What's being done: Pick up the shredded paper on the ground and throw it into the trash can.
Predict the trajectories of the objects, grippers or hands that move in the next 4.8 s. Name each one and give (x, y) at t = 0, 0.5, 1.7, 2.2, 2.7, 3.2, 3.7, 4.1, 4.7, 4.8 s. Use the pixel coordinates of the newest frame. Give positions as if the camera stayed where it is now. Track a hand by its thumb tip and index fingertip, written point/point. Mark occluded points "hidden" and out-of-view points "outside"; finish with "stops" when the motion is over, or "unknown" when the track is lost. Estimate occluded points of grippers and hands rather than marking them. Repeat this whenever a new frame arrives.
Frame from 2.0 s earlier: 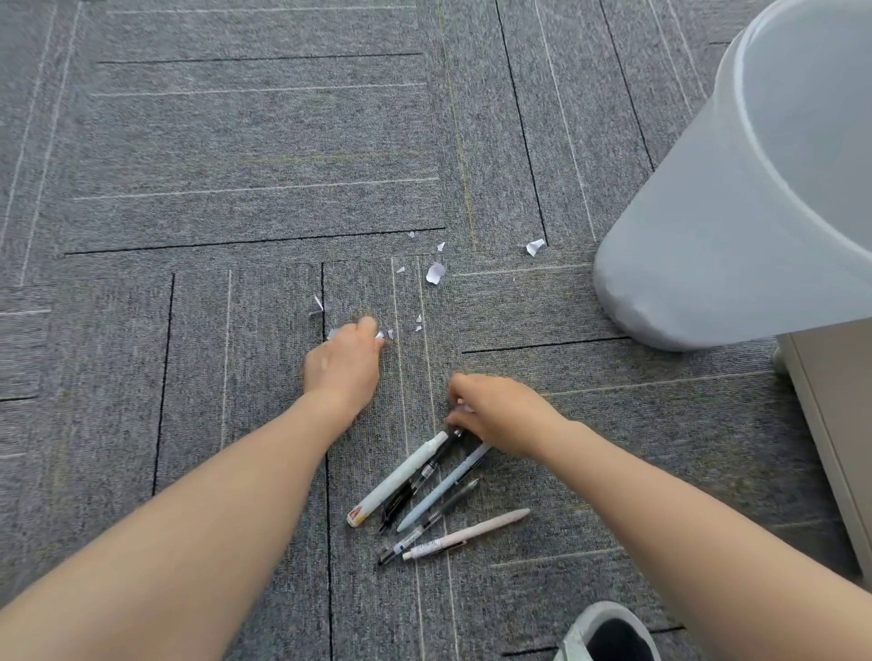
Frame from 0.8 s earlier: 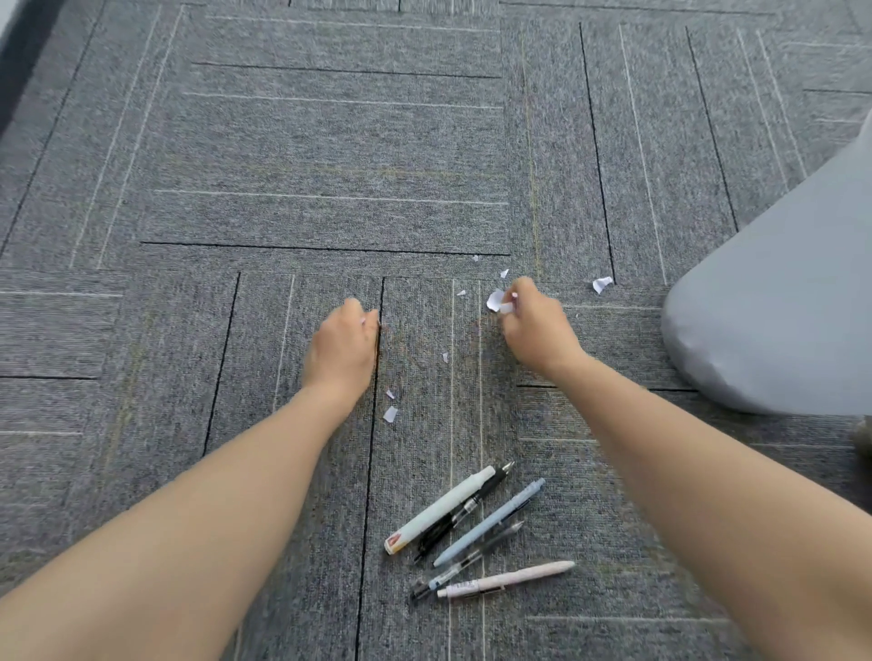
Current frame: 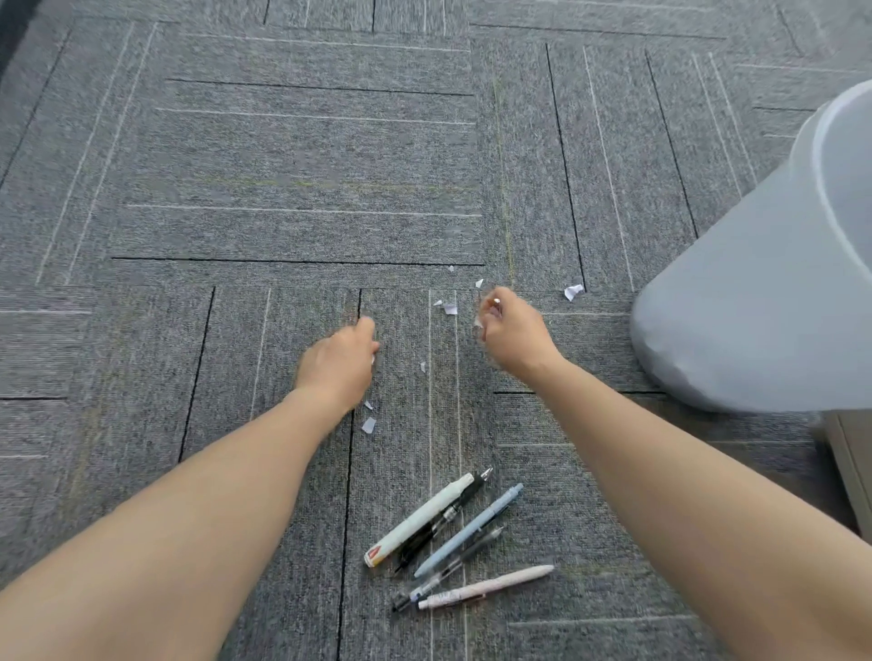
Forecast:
white paper scraps: (373, 357) (703, 153) hidden hidden hidden hidden hidden hidden hidden hidden
white paper scraps: (488, 313) (852, 36) hidden hidden hidden hidden hidden hidden hidden hidden
white paper scraps: (574, 292) (574, 292) (565, 297) (482, 316) (452, 308) (426, 364) (452, 298) (439, 301) (479, 290) (477, 287)
white paper scraps: (368, 424) (368, 424) (368, 424) (368, 424) (368, 424) (365, 411) (360, 369) (383, 301) (456, 274) (454, 272)
left hand: (371, 335)/(364, 343) (701, 125)/(686, 150) (372, 385)/(348, 366) (375, 445)/(361, 417) (357, 412)/(351, 421) (377, 412)/(367, 405) (368, 367)/(364, 376) (394, 300)/(390, 295) (457, 272)/(451, 267) (454, 268)/(450, 269)
right hand: (486, 312)/(477, 315) (839, 55)/(780, 65) (545, 300)/(571, 296) (473, 322)/(472, 316) (445, 309)/(451, 318) (420, 372)/(425, 371) (455, 308)/(440, 299) (448, 306)/(437, 302) (480, 280)/(485, 276) (483, 280)/(484, 277)

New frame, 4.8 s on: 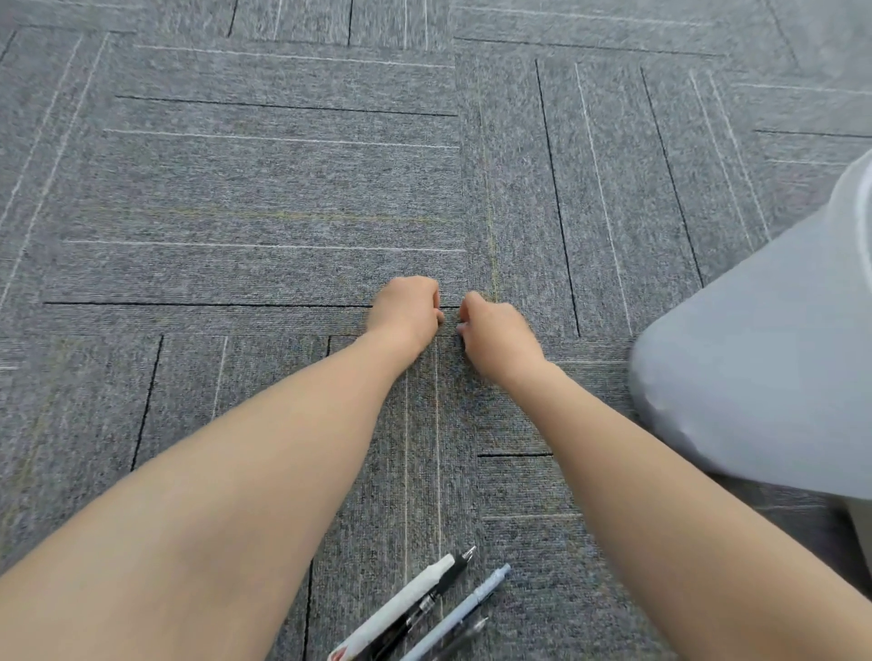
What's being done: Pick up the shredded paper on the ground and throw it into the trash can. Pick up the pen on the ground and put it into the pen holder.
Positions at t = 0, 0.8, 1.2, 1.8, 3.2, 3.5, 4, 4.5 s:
white paper scraps: (463, 324) outside hidden hidden hidden hidden hidden hidden
white paper scraps: (437, 312) outside hidden hidden hidden hidden hidden hidden
left hand: (437, 308)/(432, 311) outside outside (571, 273)/(556, 279) (799, 179)/(796, 188) outside (538, 365)/(539, 366) (433, 592)/(422, 561)
right hand: (469, 322)/(470, 318) outside outside (588, 281)/(607, 299) outside outside (541, 432)/(537, 429) (476, 614)/(448, 554)

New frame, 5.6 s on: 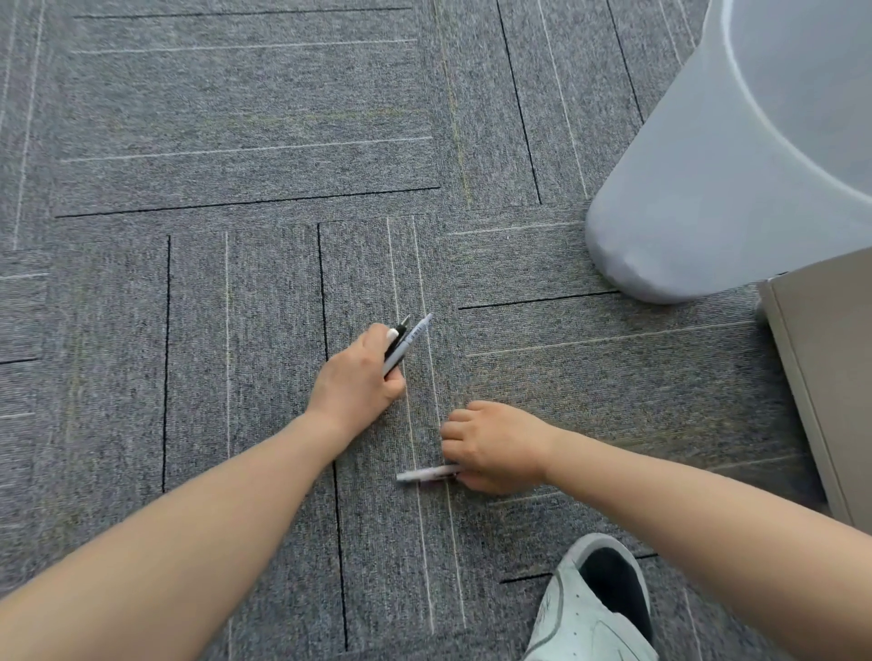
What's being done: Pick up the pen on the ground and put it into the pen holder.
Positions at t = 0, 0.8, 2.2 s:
bunch of pens: (399, 349) outside hidden
left hand: (392, 364)/(389, 348) outside unknown
right hand: (454, 475)/(462, 460) outside unknown

